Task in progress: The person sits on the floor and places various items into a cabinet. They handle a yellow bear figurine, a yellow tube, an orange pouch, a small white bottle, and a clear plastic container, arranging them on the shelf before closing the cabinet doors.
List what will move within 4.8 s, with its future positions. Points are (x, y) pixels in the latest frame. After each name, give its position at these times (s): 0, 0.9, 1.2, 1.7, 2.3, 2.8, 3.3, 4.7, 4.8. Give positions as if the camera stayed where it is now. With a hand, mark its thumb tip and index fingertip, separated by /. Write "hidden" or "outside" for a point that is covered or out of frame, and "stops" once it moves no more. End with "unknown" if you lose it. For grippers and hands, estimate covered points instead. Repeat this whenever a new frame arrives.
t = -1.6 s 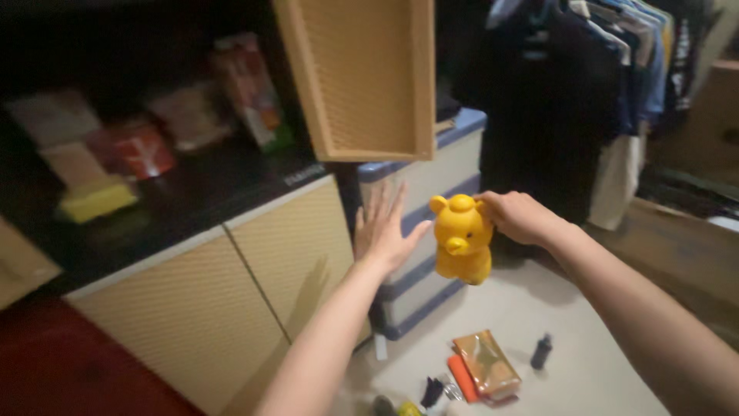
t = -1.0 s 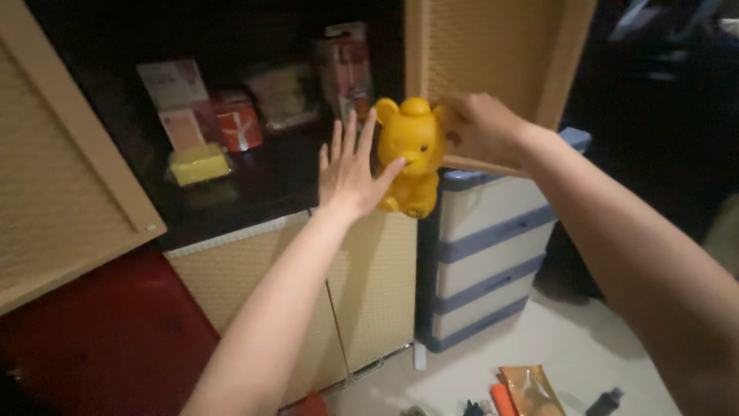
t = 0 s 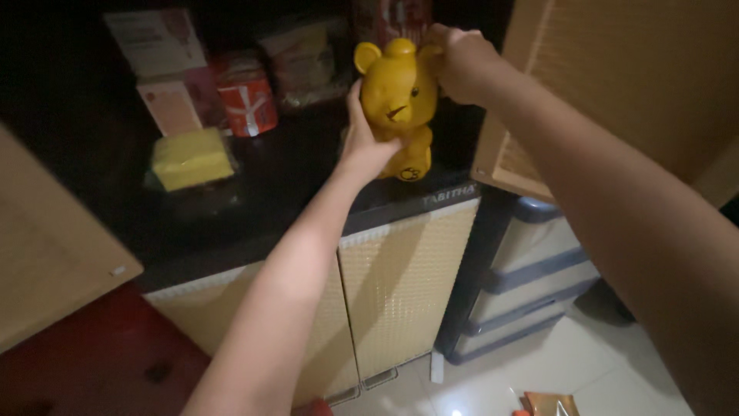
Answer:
yellow bear figurine: (398, 111) (409, 103) (404, 99) (396, 91) (387, 91) stops
left hand: (410, 137)/(359, 74) (421, 132)/(369, 94) (415, 123)/(369, 82) (408, 114)/(362, 81) (418, 92)/(357, 55) (522, 154)/(511, 127) (645, 321)/(614, 281) outside/(438, 415) outside
right hand: (430, 63)/(423, 43) (443, 77)/(424, 41) (454, 80)/(437, 45) (451, 106)/(443, 63) (445, 90)/(470, 41) (578, 184)/(557, 165) (692, 365)/(694, 316) outside outside

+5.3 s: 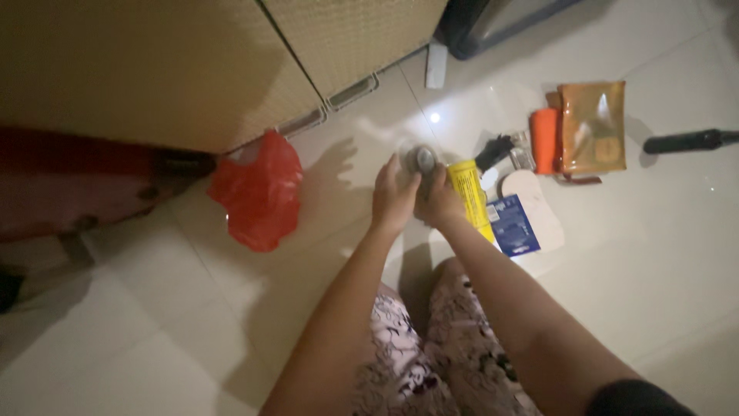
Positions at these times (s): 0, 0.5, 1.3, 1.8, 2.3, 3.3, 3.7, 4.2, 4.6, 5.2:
clear plastic bottle with teal lid: (423, 171) (409, 152) hidden hidden hidden hidden hidden hidden hidden hidden
left hand: (418, 176)/(393, 154) (417, 162)/(387, 140) outside unknown
right hand: (416, 188)/(442, 162) (419, 185)/(439, 138) (460, 65)/outside unknown

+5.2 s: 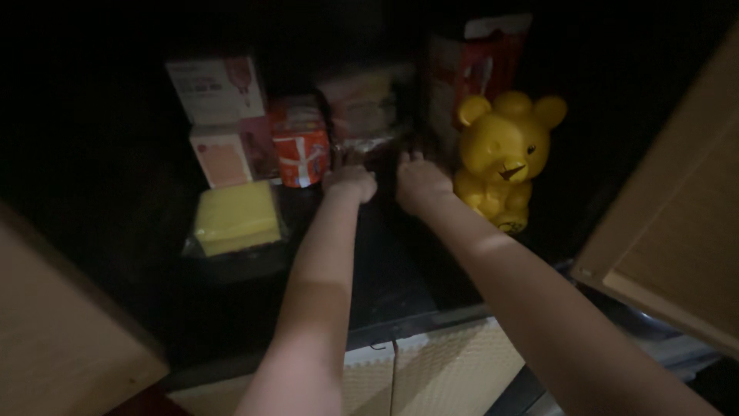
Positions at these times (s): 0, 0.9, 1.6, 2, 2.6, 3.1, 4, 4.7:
yellow tube: outside outside outside outside outside outside outside (489, 358)
left hand: (371, 172)/(359, 157) (365, 138)/(339, 121) unknown
right hand: (407, 186)/(410, 154) (389, 148)/(411, 106) (537, 260)/(516, 222) outside outside outside outside outside/(532, 393)

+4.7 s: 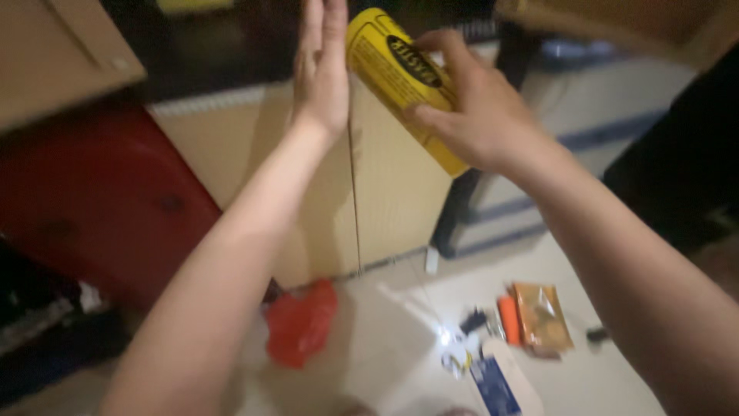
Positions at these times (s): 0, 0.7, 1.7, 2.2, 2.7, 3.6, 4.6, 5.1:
yellow tube: (410, 90) hidden hidden outside stops
left hand: (328, 10)/outside outside unknown
right hand: (412, 113)/(425, 42) (311, 2)/outside outside unknown

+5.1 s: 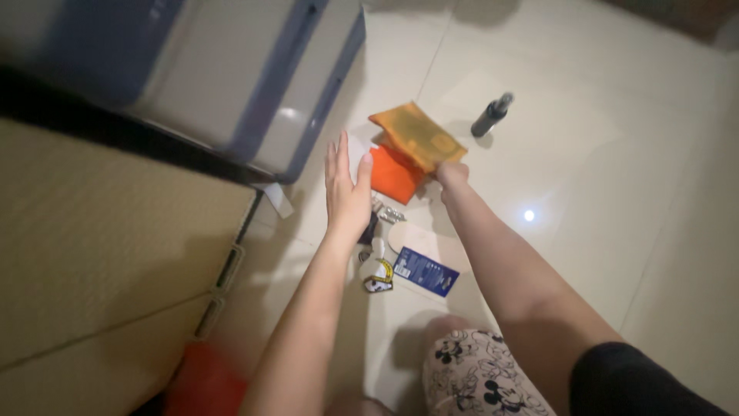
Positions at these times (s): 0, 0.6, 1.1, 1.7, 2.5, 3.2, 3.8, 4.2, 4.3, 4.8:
translucent orange zip pouch: (418, 139) (382, 139) outside hidden hidden hidden hidden hidden hidden hidden
left hand: (368, 156)/(342, 130) (250, 147)/(193, 100) unknown
right hand: (437, 158)/(441, 161) (430, 140)/(437, 139) unknown

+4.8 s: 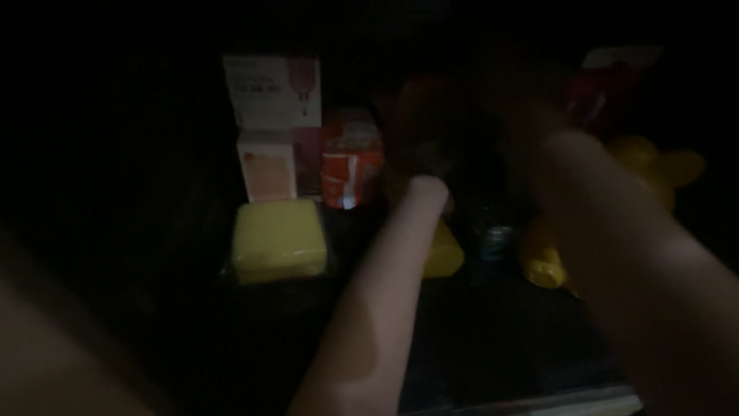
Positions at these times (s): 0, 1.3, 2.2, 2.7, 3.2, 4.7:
yellow tube: (440, 245) (440, 245) (440, 245) (454, 234) (453, 223) (461, 235)
translucent orange zip pouch: (439, 113) (421, 120) (445, 126) stops
left hand: (469, 141)/(426, 109) (456, 145)/(422, 105) (477, 199)/(442, 150) (488, 257)/(447, 219) (483, 226)/(450, 202) (404, 233)/(396, 222)
right hand: (452, 89)/(466, 69) (423, 105)/(431, 85) (486, 261)/(501, 203) (496, 265)/(501, 209) (507, 272)/(494, 218) (456, 306)/(435, 261)

